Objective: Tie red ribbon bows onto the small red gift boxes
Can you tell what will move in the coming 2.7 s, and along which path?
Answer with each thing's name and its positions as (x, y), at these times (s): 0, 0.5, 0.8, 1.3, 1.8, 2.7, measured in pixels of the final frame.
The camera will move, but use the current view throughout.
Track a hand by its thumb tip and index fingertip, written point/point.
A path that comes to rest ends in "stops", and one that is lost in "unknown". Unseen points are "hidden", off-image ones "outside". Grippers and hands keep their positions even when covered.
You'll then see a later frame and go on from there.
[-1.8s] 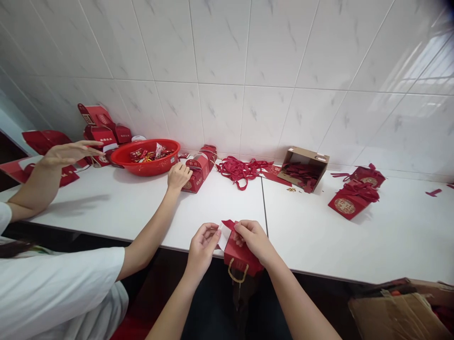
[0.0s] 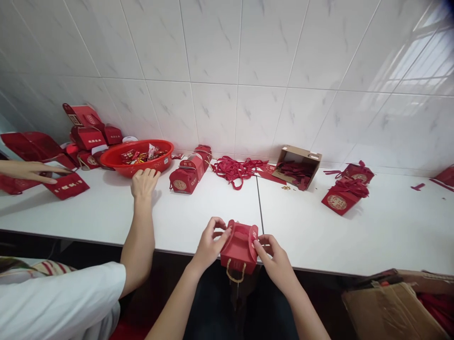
red ribbon: (241, 236) (256, 241) (254, 240) (249, 233) (248, 239) (248, 232)
left hand: (229, 229)/(225, 228) (230, 236)/(219, 244) (222, 235)/(217, 244) (213, 230)/(212, 233) (223, 252)/(226, 252) (217, 239)/(218, 235)
right hand: (255, 243)/(257, 242) (265, 236)/(274, 237) (271, 240)/(275, 243) (283, 228)/(287, 231) (276, 253)/(276, 263) (283, 241)/(281, 238)

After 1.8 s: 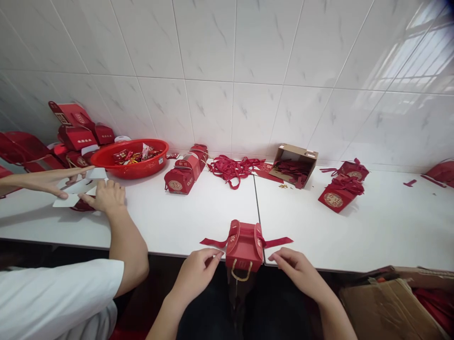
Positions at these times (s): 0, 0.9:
left hand: (220, 254)/(223, 254) (214, 240)/(214, 237)
right hand: (274, 253)/(274, 264) (280, 241)/(278, 238)

